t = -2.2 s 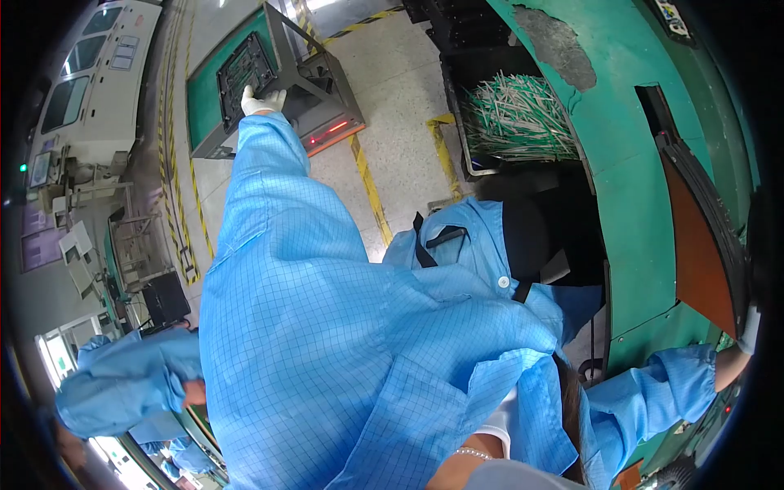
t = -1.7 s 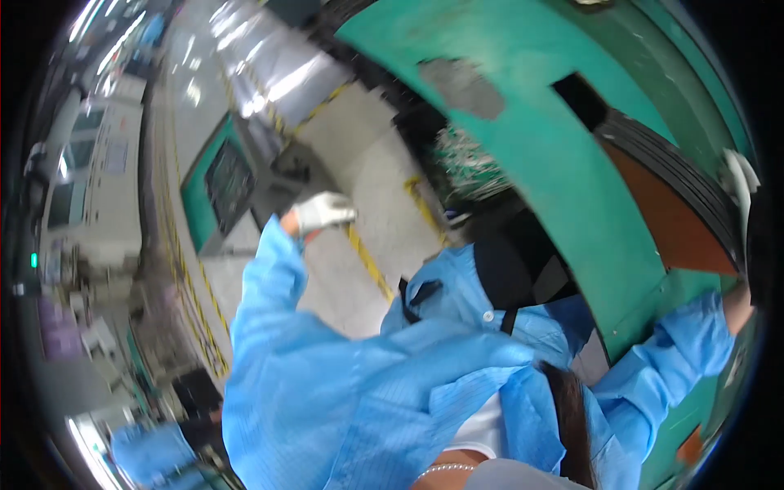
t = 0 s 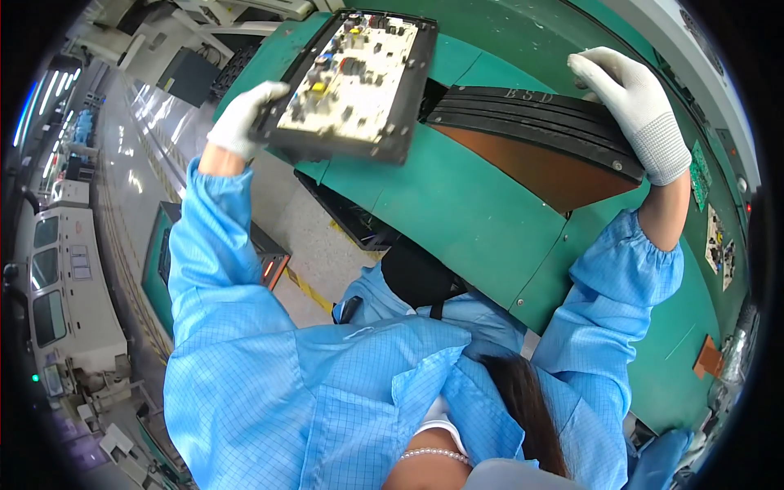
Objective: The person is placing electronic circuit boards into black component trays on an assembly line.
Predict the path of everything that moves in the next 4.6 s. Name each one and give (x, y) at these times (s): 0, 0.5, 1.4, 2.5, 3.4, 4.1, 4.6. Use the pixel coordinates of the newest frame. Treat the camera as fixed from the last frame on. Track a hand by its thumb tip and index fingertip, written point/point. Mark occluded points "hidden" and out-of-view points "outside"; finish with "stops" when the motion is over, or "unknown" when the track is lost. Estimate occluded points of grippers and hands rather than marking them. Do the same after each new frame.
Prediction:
black component tray: (349, 88) (341, 102) stops
green and cream circuit board: (368, 49) (356, 66) stops
green and cream circuit board: (337, 105) (317, 131) stops
left hand: (282, 89)/(289, 89) (211, 98)/(214, 91) (285, 180)/(284, 155) (299, 77)/(293, 71) (345, 34)/(334, 26) (378, 37)/(379, 26) (359, 37)/(355, 30)
right hand: (575, 64)/(581, 68) (587, 59)/(585, 61) (339, 190)/(322, 159) (363, 120)/(369, 91) (368, 127)/(382, 92) (371, 132)/(386, 112) (352, 135)/(366, 99)

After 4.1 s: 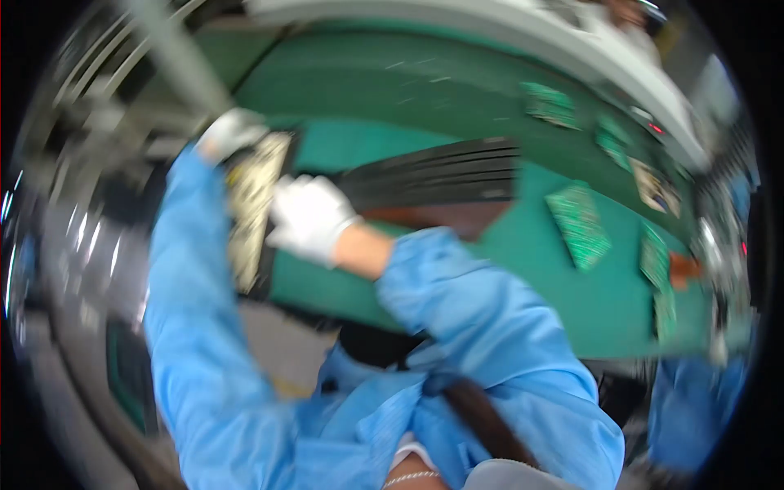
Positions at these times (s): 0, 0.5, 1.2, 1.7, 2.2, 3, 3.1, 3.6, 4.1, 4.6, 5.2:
left hand: (263, 135)/(262, 122) (247, 139)/(242, 132) (269, 127)/(270, 120) (283, 144)/(265, 134) (265, 147)/(267, 128) (211, 224)/(205, 214) (201, 226)/(191, 221) (187, 230)/(181, 219) (188, 219)/(186, 211) (232, 181)/(218, 174) (237, 180)/(220, 180)
right hand: (280, 236)/(287, 212) (265, 242)/(267, 204) (267, 236)/(279, 215) (267, 234)/(268, 195) (259, 236)/(267, 209) (244, 232)/(253, 200) (242, 232)/(250, 200) (242, 237)/(248, 212) (294, 232)/(303, 204) (354, 162)/(367, 108) (370, 139)/(388, 87)

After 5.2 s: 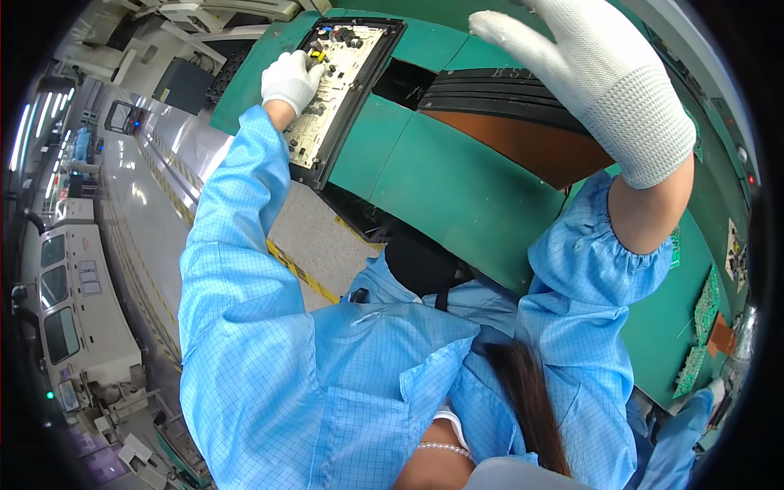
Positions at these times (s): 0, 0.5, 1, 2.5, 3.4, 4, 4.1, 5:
green and cream circuit board: (347, 56) (360, 29) (534, 91) (534, 45) (613, 64) (563, 74) (547, 80) (568, 48)
green and cream circuit board: (311, 125) (314, 114) (400, 110) (416, 51) (467, 1) (393, 5) (381, 14) (455, 55)
left hand: (323, 67)/(305, 66) (323, 49)/(314, 26) (397, 6)/outside (417, 185)/(429, 172) (440, 105)/(453, 70) (429, 43)/(460, 14) (434, 31)/(465, 15) (485, 36)/(507, 8)
right hand: (490, 23)/outside (517, 63)/(535, 26) (513, 31)/(514, 12) outside (681, 45)/(671, 31) (639, 57)/(628, 43) (620, 60)/(613, 44) unknown

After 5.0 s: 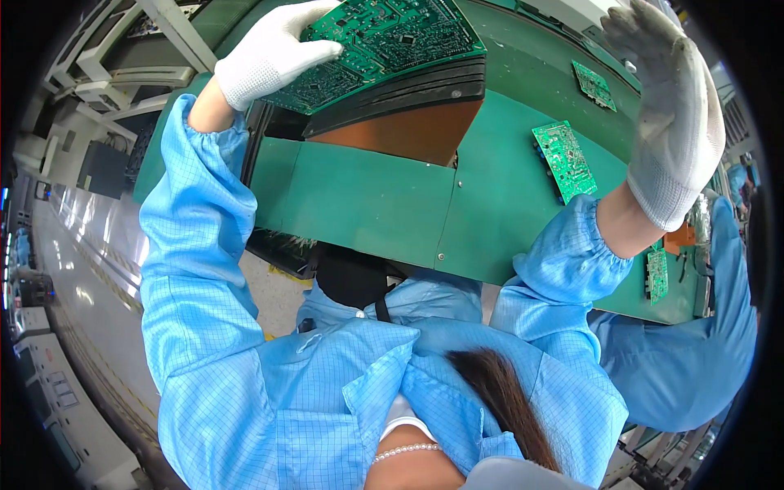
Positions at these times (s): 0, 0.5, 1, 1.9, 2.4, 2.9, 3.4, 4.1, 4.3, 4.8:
green and cream circuit board: (410, 34) (411, 37) (284, 75) outside (490, 40) (465, 22) stops
green and cream circuit board: (312, 76) (315, 80) (213, 58) (323, 4) (326, 35) (330, 39) hidden hidden hidden (517, 53)
left hand: (340, 52)/(358, 21) (335, 56)/(353, 21) (254, 103)/(239, 80) (291, 16)/(280, 6) (293, 38)/(296, 33) (300, 42)/(306, 35) (332, 44)/(341, 44) (326, 70)/(315, 93) (336, 81)/(335, 91) (357, 81)/(349, 97)
right hand: (696, 58)/(643, 14) (677, 39)/(626, 7) (601, 11)/(566, 0) outside (494, 19)/(509, 27) (416, 4)/(415, 13) outside (423, 1)/outside (421, 1)/outside (471, 36)/(480, 35)

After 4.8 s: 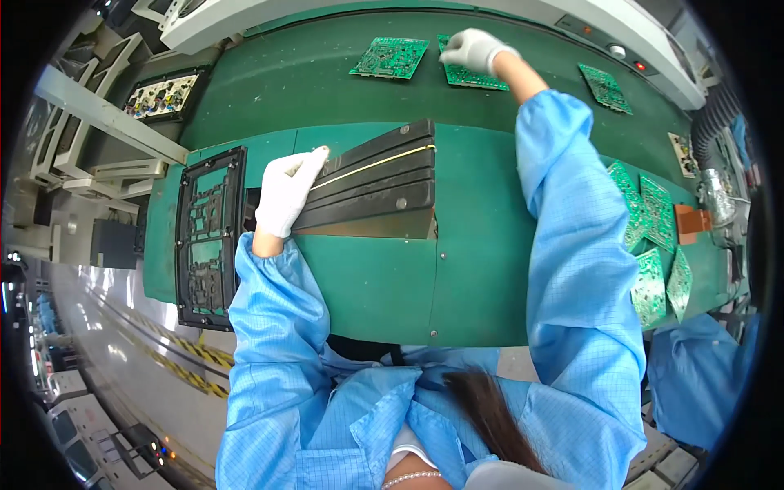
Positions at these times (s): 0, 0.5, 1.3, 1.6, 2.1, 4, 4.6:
black component tray: (163, 97) (163, 97) (163, 97) (163, 97) (163, 97) (190, 90) (204, 87)
cream circuit board panel: (160, 96) (160, 96) (160, 96) (160, 96) (160, 96) (191, 86) hidden
left hand: (324, 155)/(322, 170) (319, 146)/(322, 154) (312, 144)/(312, 163) (301, 163)/(308, 157) (281, 162)/(286, 156) (199, 98)/(204, 95) (156, 120)/(172, 110)
right hand: (440, 60)/(450, 53) (428, 72)/(445, 58) (289, 144)/(300, 112) (307, 187)/(331, 166) (302, 184)/(317, 176) (376, 200)/(382, 185) (343, 194)/(337, 184)

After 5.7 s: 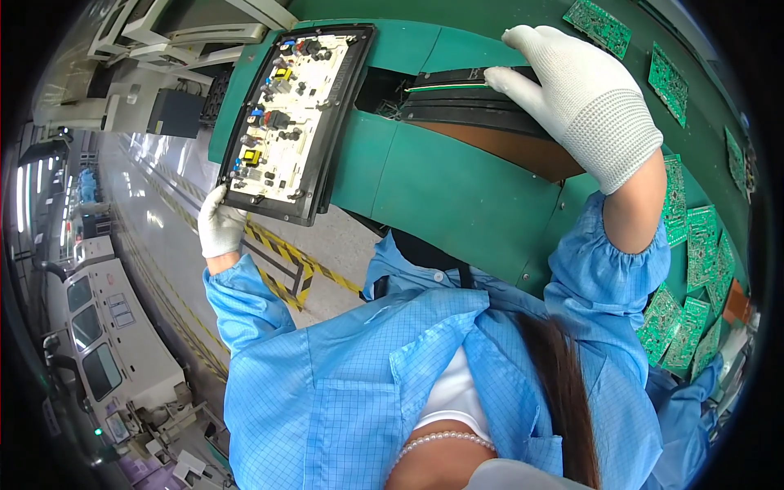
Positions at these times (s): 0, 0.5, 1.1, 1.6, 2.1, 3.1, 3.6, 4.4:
left hand: (218, 189)/(230, 177) (236, 178)/(246, 165) (232, 170)/(240, 170) (231, 185)/(225, 182) (250, 176)/(251, 174) (244, 169)/(238, 159) (286, 209)/(270, 186) (269, 66)/(263, 58)
right hand: (500, 72)/(519, 37) (500, 83)/(519, 47) (491, 81)/(507, 40) (485, 70)/(503, 30) (387, 180)/(384, 141) (307, 142)/(296, 104) (327, 123)/(329, 102) (334, 124)/(329, 107)

